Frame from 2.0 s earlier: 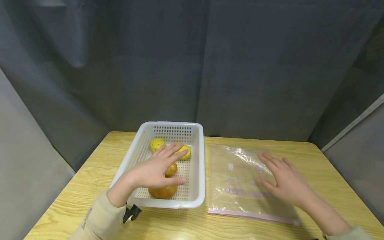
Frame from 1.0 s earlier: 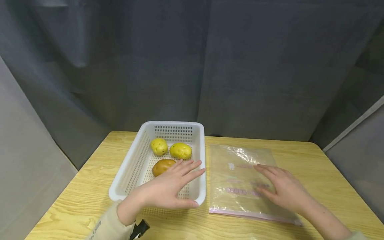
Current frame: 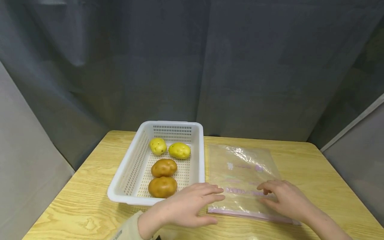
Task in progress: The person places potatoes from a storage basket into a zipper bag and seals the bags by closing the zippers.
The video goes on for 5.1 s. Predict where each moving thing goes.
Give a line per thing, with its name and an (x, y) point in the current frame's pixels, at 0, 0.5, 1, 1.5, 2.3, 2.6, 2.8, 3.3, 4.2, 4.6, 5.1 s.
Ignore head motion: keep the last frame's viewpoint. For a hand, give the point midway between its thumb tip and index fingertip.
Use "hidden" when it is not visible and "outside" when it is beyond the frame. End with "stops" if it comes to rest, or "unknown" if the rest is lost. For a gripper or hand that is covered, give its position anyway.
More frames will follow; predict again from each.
clear zipper bag with pink seal: (247, 181) (247, 181) (247, 181) (247, 181) (248, 181) (248, 179) (249, 178) (251, 178) (250, 177) (252, 176) (256, 172)
left hand: (226, 206) (238, 224) (238, 234) (239, 233) (240, 227) (244, 217) (245, 213) (249, 204) (245, 194) stops
right hand: (262, 193) (263, 200) (262, 202) (258, 209) (257, 202) (259, 195) (259, 194) (258, 192) (261, 179) (266, 168) (273, 154)

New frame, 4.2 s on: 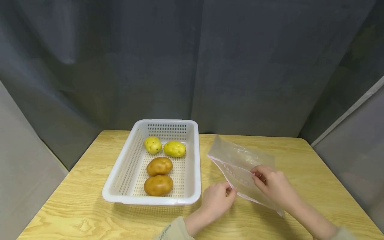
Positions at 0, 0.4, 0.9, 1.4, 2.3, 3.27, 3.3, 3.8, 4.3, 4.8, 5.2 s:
clear zipper bag with pink seal: (245, 173) (247, 172) (250, 168) (251, 165) (254, 161) (257, 160) (257, 159) (257, 159) (254, 161) stops
left hand: (240, 190) (239, 190) (238, 192) (239, 187) (239, 179) (240, 178) (240, 178) (242, 180) (227, 181) (208, 177) (192, 179)
right hand: (255, 175) (259, 164) (266, 150) (263, 147) (268, 143) (267, 144) (267, 144) (264, 145) (262, 147) stops

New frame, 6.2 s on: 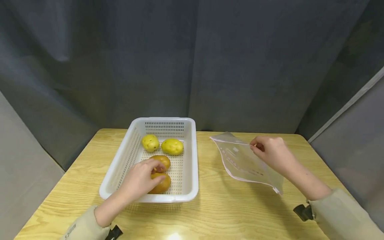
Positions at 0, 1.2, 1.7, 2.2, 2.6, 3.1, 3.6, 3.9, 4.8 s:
large brown potato: (157, 183) (157, 183) (157, 183) (156, 183) (156, 182) (156, 183) (157, 183) (158, 182) (165, 171)
left hand: (171, 172) (171, 171) (171, 174) (172, 176) (170, 178) (169, 180) (170, 180) (171, 180) (176, 168)

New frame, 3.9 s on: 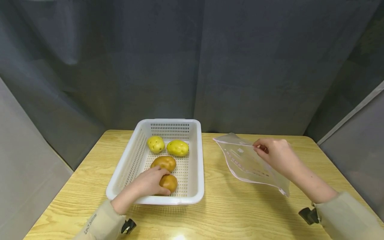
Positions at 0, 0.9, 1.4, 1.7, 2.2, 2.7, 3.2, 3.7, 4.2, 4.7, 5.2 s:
large brown potato: (163, 183) (170, 171) (174, 165) (178, 164) (189, 160) (196, 161) (201, 161) (206, 162) (211, 163) (221, 162) (225, 162)
left hand: (176, 181) (182, 170) (185, 164) (188, 162) (198, 159) (206, 160) (210, 159) (216, 161) (221, 161) (229, 161) (233, 161)

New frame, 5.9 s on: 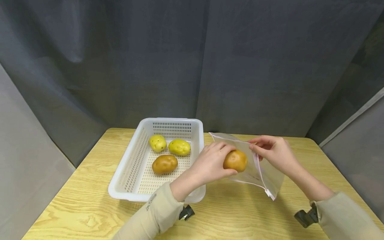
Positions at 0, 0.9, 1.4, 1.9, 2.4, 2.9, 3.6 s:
large brown potato: (233, 161) (238, 165) (239, 155) stops
left hand: (241, 159) (244, 162) (242, 165) (240, 162) (231, 156) (221, 153) (209, 144)

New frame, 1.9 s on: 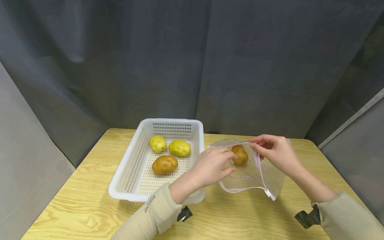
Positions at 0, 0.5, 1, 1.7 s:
left hand: (240, 163) (232, 157) (222, 154) (209, 145)

